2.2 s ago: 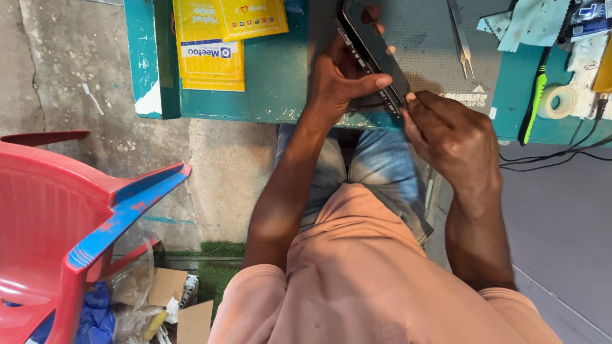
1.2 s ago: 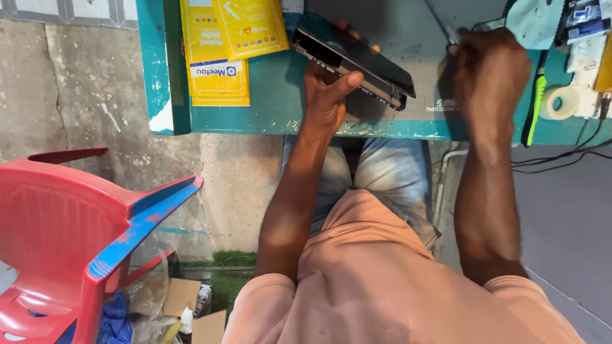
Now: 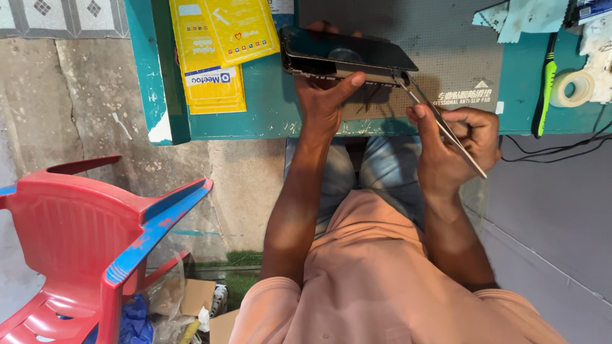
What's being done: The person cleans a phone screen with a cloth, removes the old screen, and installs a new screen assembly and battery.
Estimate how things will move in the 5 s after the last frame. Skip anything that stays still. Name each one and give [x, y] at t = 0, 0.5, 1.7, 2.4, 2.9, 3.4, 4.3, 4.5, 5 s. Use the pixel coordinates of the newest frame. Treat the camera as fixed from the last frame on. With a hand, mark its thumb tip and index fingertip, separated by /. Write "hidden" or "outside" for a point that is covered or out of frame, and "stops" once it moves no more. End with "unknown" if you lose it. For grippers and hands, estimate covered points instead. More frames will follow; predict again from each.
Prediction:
metal tweezers: [443, 127] [435, 129] [428, 141] [425, 144] [438, 143] [431, 142] [431, 146] stops
left hand: [363, 79]/[321, 32] [363, 83]/[323, 32] [361, 84]/[325, 29] [361, 87]/[325, 29] [358, 84]/[323, 28] [360, 83]/[324, 24] [355, 81]/[328, 23] stops
right hand: [424, 105]/[451, 112] [418, 109]/[444, 115] [414, 118]/[434, 128] [409, 123]/[432, 131] [426, 118]/[445, 129] [416, 114]/[435, 123] [413, 117]/[433, 126] stops

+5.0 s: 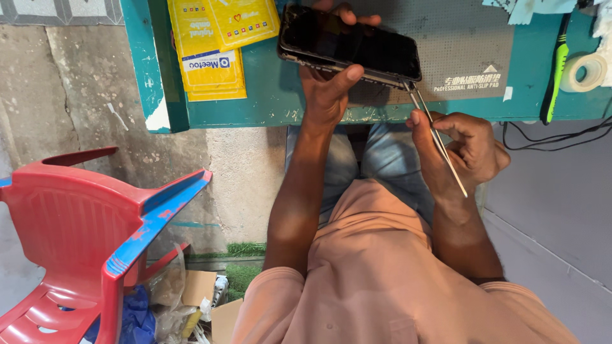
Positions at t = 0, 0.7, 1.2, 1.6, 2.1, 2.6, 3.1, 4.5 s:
opened smartphone with black screen and orange flex cable: [349, 45] [349, 39] [353, 40] [354, 41] [352, 44] [349, 42] [348, 44] [373, 29]
metal tweezers: [438, 139] [431, 136] [435, 134] [436, 134] [445, 135] [465, 78] [489, 10] [489, 10]
left hand: [363, 73]/[333, 8] [364, 60]/[352, 26] [359, 59]/[355, 42] [359, 60]/[355, 53] [355, 59]/[358, 47] [350, 62]/[338, 6] [347, 60]/[329, 2] [353, 42]/[345, 19]
right hand: [418, 110]/[440, 119] [413, 113]/[435, 119] [416, 104]/[438, 115] [415, 105]/[438, 113] [428, 109]/[448, 120] [511, 61]/[520, 70] [411, 84]/[426, 64] [438, 55]/[438, 47]

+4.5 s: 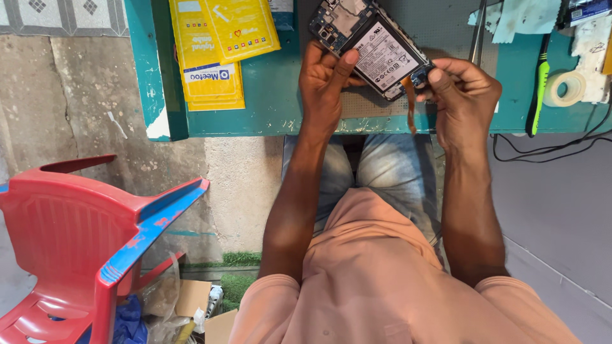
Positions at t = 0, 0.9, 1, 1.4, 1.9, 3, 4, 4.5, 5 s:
opened smartphone with black screen and orange flex cable: [371, 44] [373, 43] [372, 43] [373, 55] [357, 59] [379, 65] [399, 66] [390, 68] [383, 66]
metal tweezers: [478, 27] [478, 27] [478, 27] [478, 27] [478, 27] [484, 137] [488, 168] [499, 167] [494, 177]
left hand: [352, 55]/[345, 34] [355, 60]/[345, 39] [355, 61]/[344, 38] [356, 74]/[341, 46] [337, 70]/[326, 50] [358, 59]/[347, 27] [374, 68]/[358, 38] [368, 66]/[347, 29] [367, 64]/[344, 32]
right hand: [433, 70]/[433, 62] [424, 71]/[435, 59] [424, 71]/[436, 59] [421, 76]/[431, 68] [463, 65]/[489, 50] [470, 143]/[477, 141] [484, 183]/[499, 176] [511, 176]/[510, 169] [500, 182]/[498, 175]

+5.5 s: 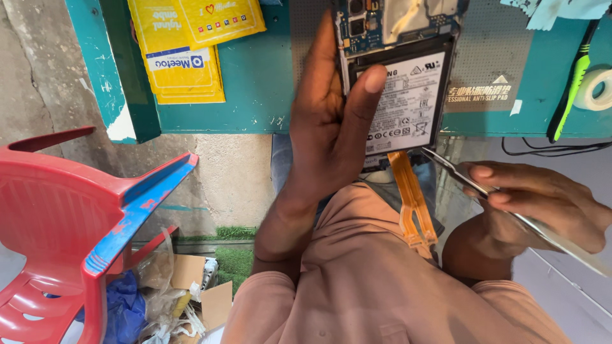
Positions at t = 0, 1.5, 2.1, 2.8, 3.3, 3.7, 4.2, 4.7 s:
opened smartphone with black screen and orange flex cable: [395, 73] [380, 53] [398, 62] [368, 29] [375, 33] stops
metal tweezers: [516, 214] outside stops
left hand: [373, 83]/[343, 18] [366, 62]/[360, 25] [380, 72]/[376, 32] [353, 40]/[336, 10] [348, 60]/[336, 43] [365, 60]/[342, 10] [382, 52]/[377, 15] [385, 54]/[379, 19]
right hand: [475, 188]/[494, 189] [470, 50]/[473, 26] [427, 61]/[434, 48] [418, 56]/[420, 44] [431, 36]/[432, 22] [425, 42]/[441, 26] [451, 69]/[460, 34] [401, 55]/[417, 28]

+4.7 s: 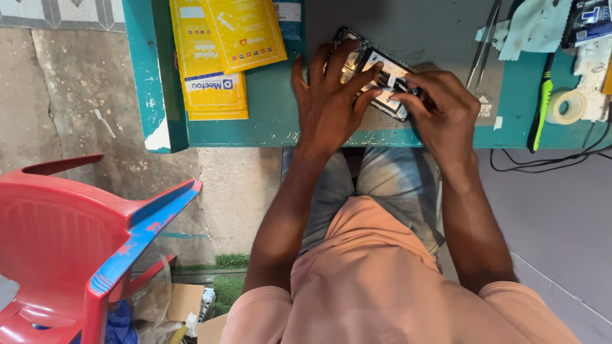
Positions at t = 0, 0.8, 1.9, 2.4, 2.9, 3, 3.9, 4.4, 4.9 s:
left hand: [382, 93]/[376, 68] [380, 98]/[353, 49] [387, 101]/[363, 53] [387, 101]/[364, 53] [387, 103]/[364, 54] [386, 102]/[363, 53] [428, 130]/[422, 76] [394, 87]/[393, 83] [394, 87]/[391, 81]
right hand: [394, 94]/[406, 74] [383, 85]/[387, 78] [408, 113]/[417, 88] [398, 126]/[415, 95] [403, 115]/[421, 92] [406, 116]/[424, 94] [410, 113]/[421, 86] [411, 121]/[426, 82] [408, 126]/[418, 87]

